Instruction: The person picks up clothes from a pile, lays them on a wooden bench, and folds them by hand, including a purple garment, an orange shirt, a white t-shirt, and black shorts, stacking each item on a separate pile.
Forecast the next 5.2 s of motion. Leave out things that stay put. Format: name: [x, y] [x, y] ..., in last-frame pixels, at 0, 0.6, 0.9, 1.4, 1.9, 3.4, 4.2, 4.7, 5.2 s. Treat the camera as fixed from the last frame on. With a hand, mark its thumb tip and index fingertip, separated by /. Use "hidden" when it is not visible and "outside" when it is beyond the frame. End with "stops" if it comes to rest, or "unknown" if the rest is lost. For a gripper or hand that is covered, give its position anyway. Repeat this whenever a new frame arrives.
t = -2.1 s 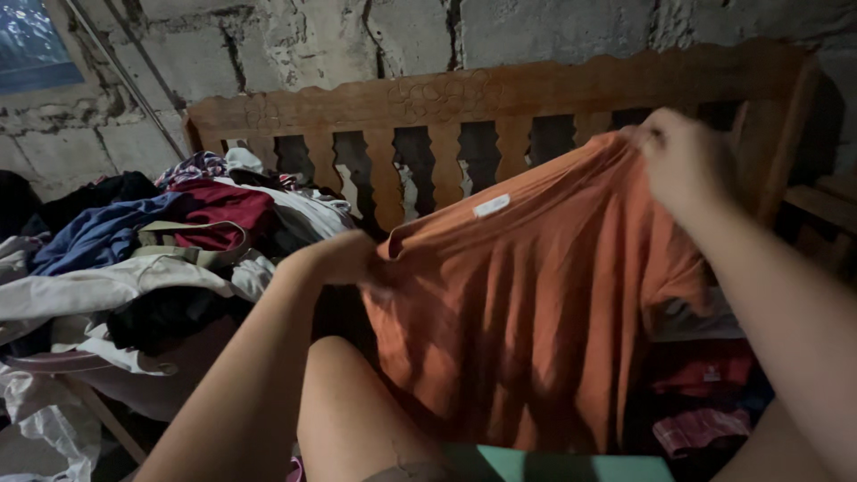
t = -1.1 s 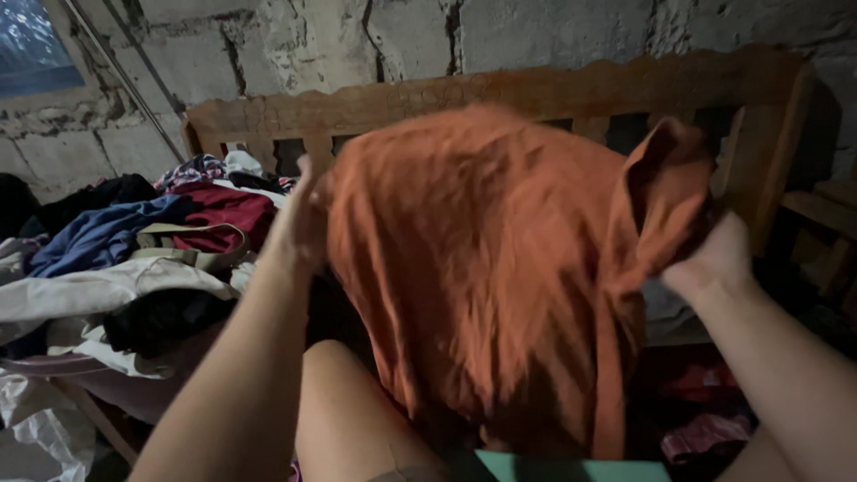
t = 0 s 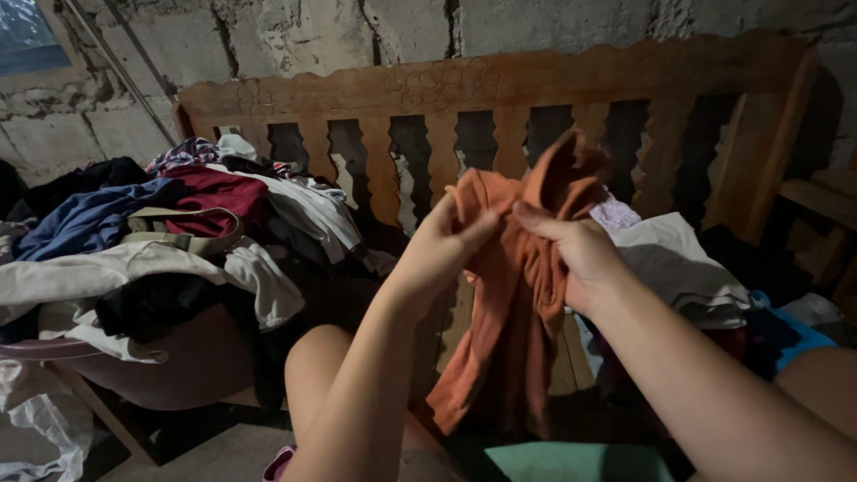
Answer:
orange shirt: [516, 281] [497, 283] [500, 314] [481, 304] [505, 311] [482, 286] [492, 255] [533, 231] [517, 207]
left hand: [494, 209]/[488, 195] [338, 155]/[374, 164] [354, 207]/[378, 218] [300, 205]/[311, 209] [329, 221]/[335, 224] [286, 168]/[293, 168] [286, 172]/[304, 184] [320, 149]/[331, 156] [310, 130]/[316, 115]
right hand: [524, 208]/[513, 208] [636, 135]/[596, 142] [666, 162]/[611, 173] [685, 171]/[668, 174] [672, 189]/[658, 171] [675, 224]/[687, 223] [706, 137]/[675, 144] [732, 109]/[716, 116] [711, 102]/[738, 84]

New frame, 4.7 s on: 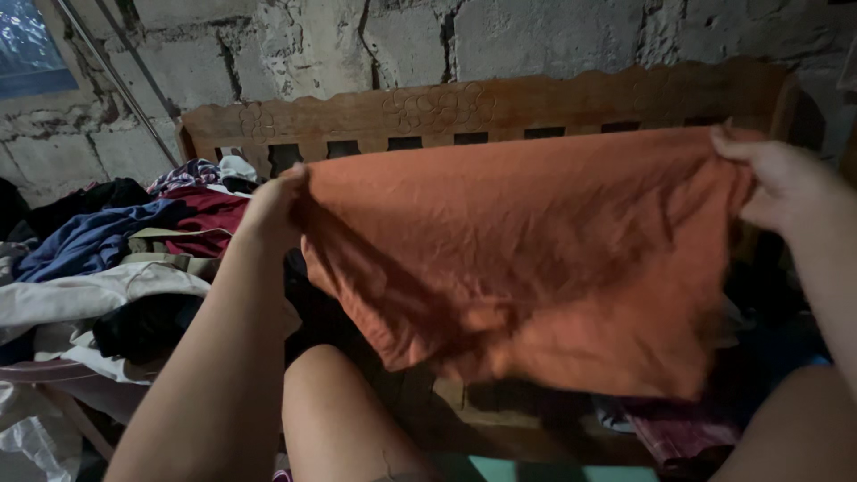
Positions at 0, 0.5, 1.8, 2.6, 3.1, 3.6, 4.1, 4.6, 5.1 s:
orange shirt: [522, 254] [507, 230] [507, 247] [492, 229] [498, 236] [517, 269] [496, 279] [544, 250] [467, 248]
left hand: [315, 173]/[326, 180] [306, 154]/[312, 140] [317, 157]/[314, 160] [284, 139]/[279, 129] [289, 86]/[324, 89] [480, 114]/[497, 103] [475, 120]/[469, 115] [483, 256]/[475, 245] [409, 150]/[393, 149]
right hand: [708, 140]/[694, 146] [689, 133]/[714, 116] [691, 137]/[734, 129] [686, 122]/[699, 95] [679, 75]/[654, 56] [512, 124]/[508, 100] [492, 139]/[481, 132] [565, 119]/[566, 116] [581, 166]/[564, 160]

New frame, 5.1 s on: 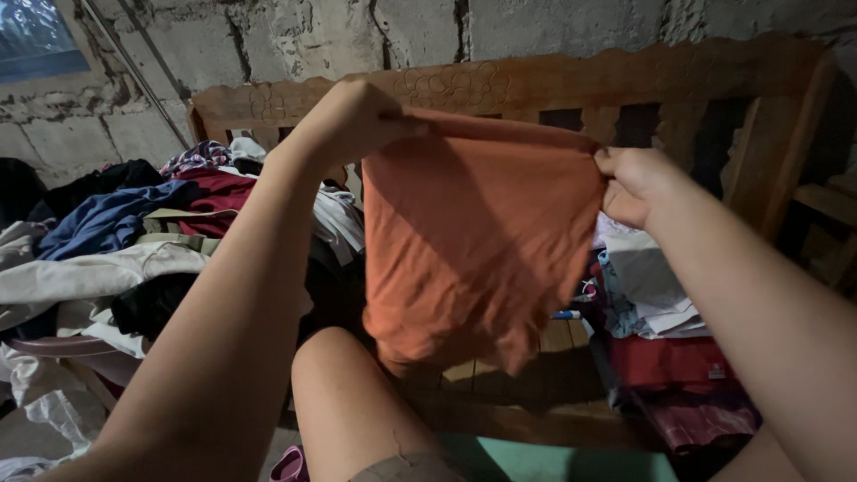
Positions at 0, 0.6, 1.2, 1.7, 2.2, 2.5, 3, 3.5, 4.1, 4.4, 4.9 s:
orange shirt: [475, 234] [483, 278] [499, 396] [497, 397] [490, 367] [495, 218] [581, 234] [578, 231] [582, 234] [582, 234] [590, 234]
left hand: [416, 132]/[399, 131] [416, 227]/[415, 196] [405, 412]/[412, 402] [430, 408]/[431, 421] [422, 359]/[431, 359] [424, 214]/[436, 206] [519, 262]/[521, 264] [527, 256]/[499, 234] [601, 258]/[581, 222] [596, 258]/[573, 224] [535, 238]/[544, 258]
right hand: [596, 149]/[579, 143] [577, 201]/[569, 204] [577, 372]/[575, 379] [553, 417]/[573, 400] [533, 348]/[537, 340] [549, 208]/[550, 198] [643, 242]/[640, 238] [640, 242]/[679, 222] [622, 248]/[636, 240] [628, 254]/[643, 250] [618, 249]/[633, 237]

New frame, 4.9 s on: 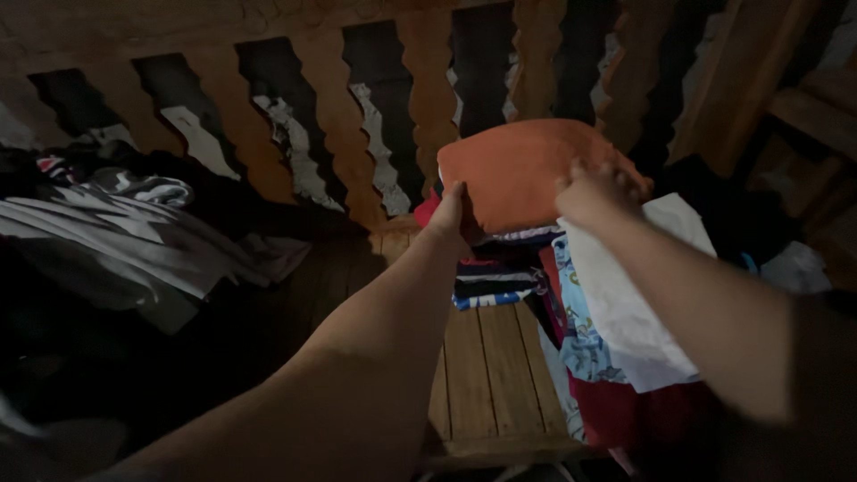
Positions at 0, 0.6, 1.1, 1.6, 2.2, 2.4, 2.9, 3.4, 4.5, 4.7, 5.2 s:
orange shirt: [529, 171] [481, 201] stops
dark red garment: outside outside outside outside outside outside [39, 333] outside outside stops
light gray garment: [17, 432] [17, 432] [17, 432] [17, 432] [17, 432] [17, 432] [17, 432] [17, 432] outside [99, 361] [123, 456]
left hand: [458, 180]/[474, 199] [426, 207]/[430, 220] [216, 270]/[216, 276] [28, 297]/outside [61, 285]/[81, 277] [99, 289]/[170, 287] [75, 273]/[55, 335] [275, 342]/[286, 325] [66, 397]/[105, 386] outside outside
right hand: [565, 181]/[580, 158] [426, 199]/[430, 193] [217, 272]/[208, 276] [168, 311]/[162, 307] [128, 269]/[121, 331] [138, 262]/[91, 323] [297, 338]/[277, 346] [308, 287]/[293, 331] [78, 353]/[77, 392] [110, 333]/[104, 345] outside

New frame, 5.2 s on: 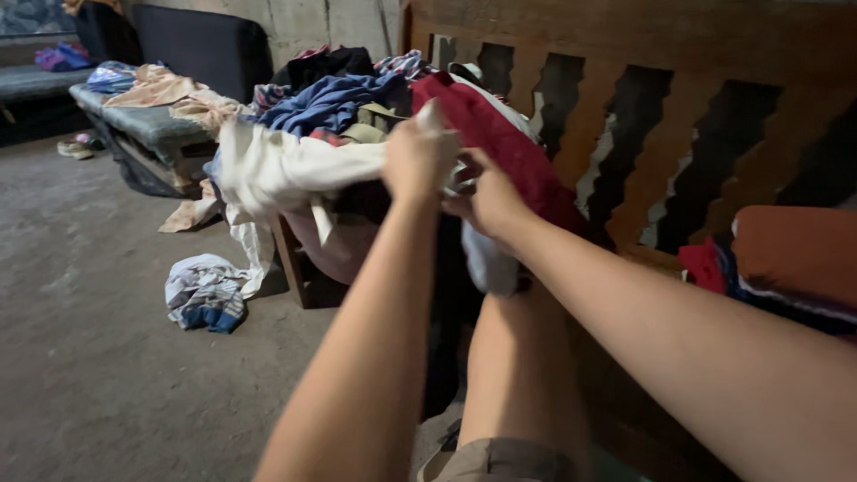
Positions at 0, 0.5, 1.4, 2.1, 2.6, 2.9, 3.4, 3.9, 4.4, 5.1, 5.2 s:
white printed t-shirt: [315, 167] [524, 241] [820, 363] [775, 381] [688, 351] [758, 401] [736, 349] [709, 328] [694, 325] [705, 319] [703, 308]
light gray garment: [489, 254] [482, 217] stops
left hand: [448, 126]/[438, 137] [509, 236]/[470, 228] [654, 290]/[625, 275] [791, 308]/[792, 308] [693, 226]/[689, 237] [625, 246]/[621, 262] [623, 236]/[636, 241] [591, 225]/[602, 227] [570, 217]/[582, 217] [573, 215]/[550, 219] [569, 192]/[549, 203]
right hand: [450, 200]/[461, 168] [566, 162]/[552, 161] outside outside/[852, 268] [734, 370]/[714, 376] outside/[830, 331] outside outside outside outside outside

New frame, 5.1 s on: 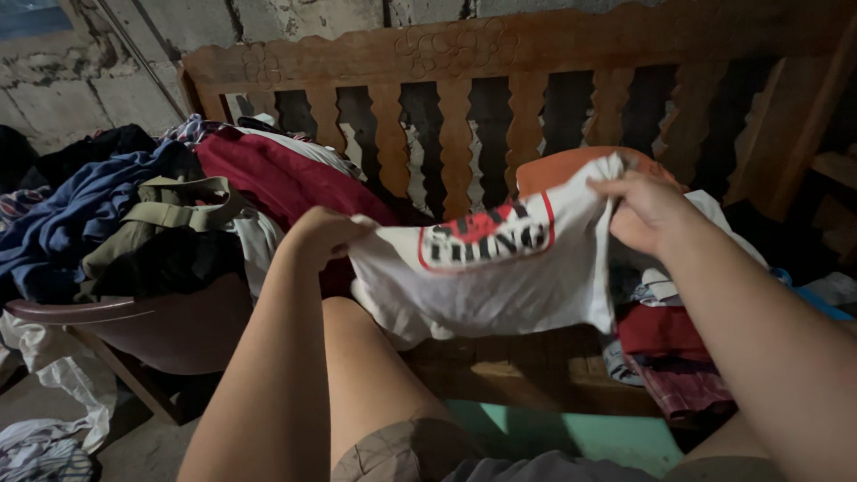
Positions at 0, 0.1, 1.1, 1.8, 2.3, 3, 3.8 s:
white printed t-shirt: [485, 268] [481, 260] [483, 260] [483, 228] [480, 230] [497, 243] [504, 246]
left hand: [367, 224]/[354, 234] [355, 206]/[347, 220] [350, 208]/[341, 206] [340, 175]/[338, 171] [331, 174]/[330, 174] [450, 109]/[473, 125] [499, 128]/[498, 142]
right hand: [601, 177]/[590, 170] [593, 183]/[589, 169] [617, 172]/[624, 185] [645, 147]/[638, 148] [632, 149]/[621, 146] [552, 109]/[534, 105] [534, 137]/[517, 148]

